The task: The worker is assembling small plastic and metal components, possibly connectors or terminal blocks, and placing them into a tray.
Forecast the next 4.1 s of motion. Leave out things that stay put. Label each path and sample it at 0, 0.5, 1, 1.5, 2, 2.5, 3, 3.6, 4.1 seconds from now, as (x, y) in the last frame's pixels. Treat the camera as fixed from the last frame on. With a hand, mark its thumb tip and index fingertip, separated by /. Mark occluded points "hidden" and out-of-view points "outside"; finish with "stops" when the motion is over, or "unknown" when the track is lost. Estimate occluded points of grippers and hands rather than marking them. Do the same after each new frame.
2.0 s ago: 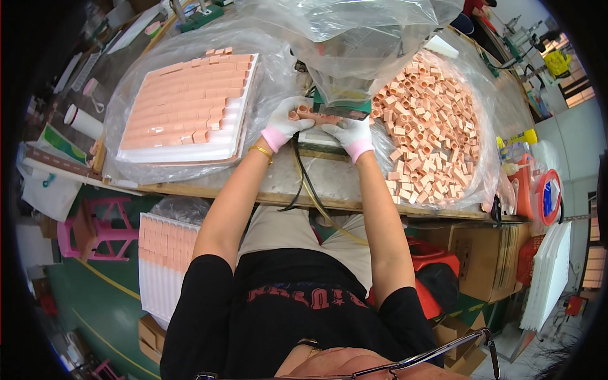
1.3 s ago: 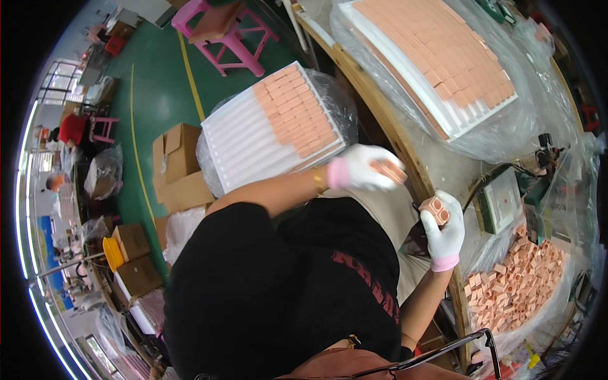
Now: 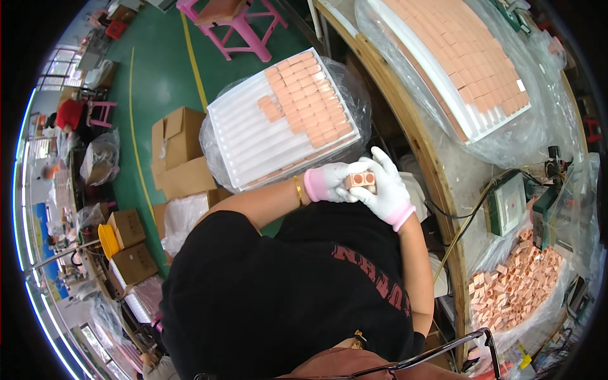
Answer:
bunch of peach plastic tubes: (270, 107) (270, 107) (270, 107) (270, 106) (269, 104) (265, 108) (279, 73) hidden hidden
bunch of peach plastic tubes: (360, 180) (296, 140) (296, 145) hidden hidden hidden hidden hidden hidden
left hand: (359, 157)/(370, 181) (302, 142)/(293, 137) (290, 146)/(281, 135) (280, 121)/(269, 116) (280, 117)/(272, 119) (250, 98)/(258, 95) (286, 75)/(292, 74) (461, 62)/(518, 118) (485, 155)/(501, 139)
right hand: (355, 191)/(364, 162) (379, 174)/(389, 156) (388, 173)/(396, 158) (390, 176)/(399, 159) (389, 177)/(397, 161) (389, 179)/(397, 163) (417, 182)/(412, 180) (441, 179)/(454, 170) (428, 180)/(438, 176)

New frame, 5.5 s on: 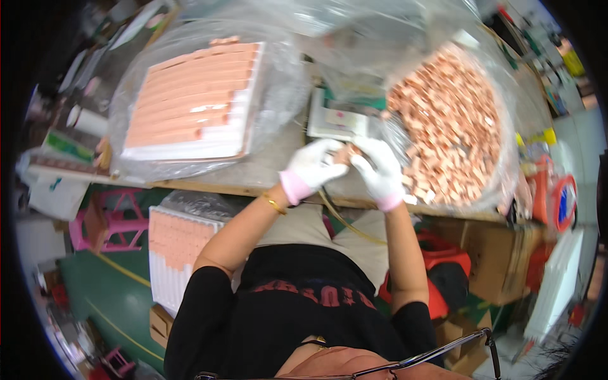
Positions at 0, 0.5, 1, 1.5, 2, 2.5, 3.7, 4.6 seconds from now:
peach plastic tube: (346, 154) (355, 117) (337, 115) hidden hidden hidden hidden hidden
peach plastic tube: hidden hidden (221, 113) (331, 140) (372, 121) (345, 116) hidden hidden
peach plastic sleeve: hidden hidden (408, 122) (344, 135) (377, 122) hidden hidden hidden
peach plastic tube: hidden hidden hidden hidden hidden (229, 99) (341, 145) hidden
left hand: (346, 169)/(344, 152) (247, 126)/(252, 111) (222, 124)/(224, 110) (337, 153)/(333, 135) (239, 106)/(243, 94) (228, 109)/(231, 95) (321, 141)/(330, 131) (308, 128)/(315, 112)
right hand: (352, 161)/(356, 143) (350, 124)/(360, 114) (411, 130)/(411, 121) (345, 145)/(350, 126) (364, 123)/(371, 117) (415, 149)/(417, 139) (340, 154)/(350, 138) (381, 133)/(384, 122)

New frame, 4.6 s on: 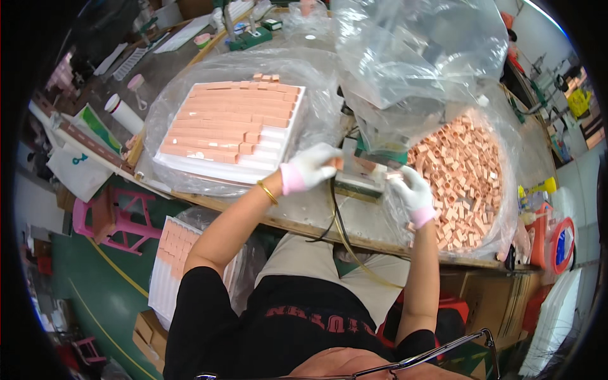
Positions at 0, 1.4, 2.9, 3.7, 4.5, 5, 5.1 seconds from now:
bunch of peach plastic tubes: (335, 163) (345, 144) (161, 275) (165, 260) stops
bunch of peach plastic tubes: (391, 176) (371, 159) (329, 208) (324, 216) (203, 275) (189, 281) (189, 280)
left hand: (332, 169)/(339, 156) (350, 158)/(346, 136) (165, 274)/(164, 274) (152, 265)/(156, 261) (210, 269)/(207, 270) (191, 280)/(186, 279) (190, 279)/(185, 278)
right hand: (393, 180)/(397, 170) (360, 160)/(372, 152) (326, 216)/(323, 200) (322, 224)/(320, 208) (266, 262)/(256, 236) (279, 251)/(274, 231) (287, 248)/(283, 226)

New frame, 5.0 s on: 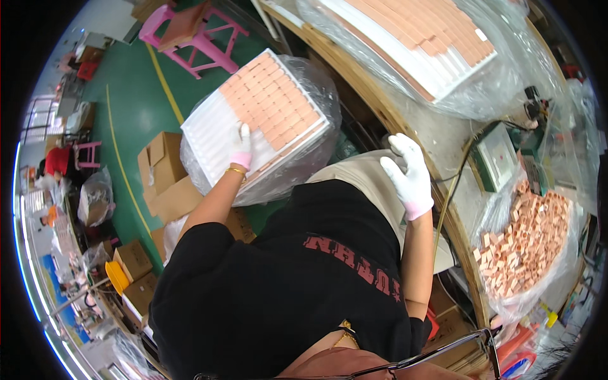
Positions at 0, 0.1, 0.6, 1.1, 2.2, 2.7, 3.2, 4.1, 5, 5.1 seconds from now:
peach plastic tube: hidden hidden (400, 46) (392, 36) (477, 176) (496, 157) (489, 158) hidden hidden hidden
peach plastic sleeve: hidden hidden hidden (493, 208) (485, 178) hidden hidden hidden hidden hidden
peach plastic tube: hidden hidden hidden hidden (443, 48) (428, 48) (460, 72) (486, 185) (500, 155) (500, 155)
peach plastic sleeve: hidden hidden hidden hidden hidden hidden (486, 213) (499, 189) hidden hidden
left hand: (247, 127)/(241, 122) (247, 124)/(241, 121) (348, 32)/(344, 21) (392, 41)/(402, 35) (473, 183)/(487, 167) (416, 46)/(427, 45) (456, 80)/(467, 73) (483, 192)/(491, 177) (449, 49)/(460, 50) (452, 49)/(463, 49)
right hand: (384, 164)/(393, 141) (396, 167)/(407, 145) (479, 259)/(496, 254) (490, 209)/(498, 208) (481, 180)/(489, 173) (500, 174)/(510, 173) (485, 221)/(492, 218) (493, 192)/(503, 186) (498, 198)/(501, 192) (490, 202)/(494, 195)

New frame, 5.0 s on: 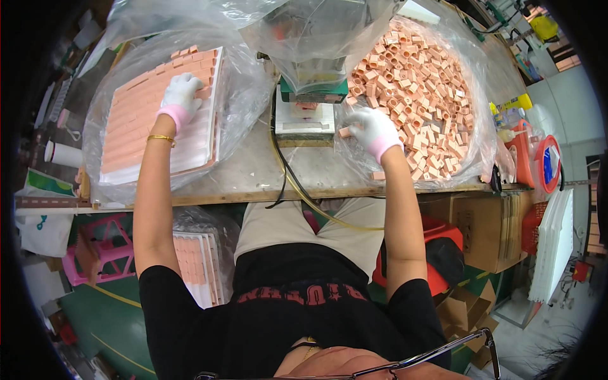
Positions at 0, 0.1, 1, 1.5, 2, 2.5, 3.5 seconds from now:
peach plastic tube: (202, 93) (200, 92) (304, 132) (347, 115) hidden hidden hidden
peach plastic sleeve: (346, 132) (342, 132) (317, 138) (347, 115) hidden hidden hidden
peach plastic tube: hidden hidden hidden hidden (188, 93) (303, 137) hidden
peach plastic sleeve: hidden hidden hidden hidden (351, 102) (317, 134) (310, 105)
left hand: (195, 100)/(200, 87) (194, 99)/(199, 86) (294, 135)/(297, 123) (292, 124)/(295, 115) (186, 99)/(189, 88) (300, 136)/(307, 128) (184, 124)/(186, 112)
right hand: (348, 127)/(345, 119) (348, 136)/(343, 128) (311, 147)/(316, 120) (339, 120)/(347, 114) (351, 117)/(354, 113) (322, 142)/(318, 124) (316, 113)/(324, 105)

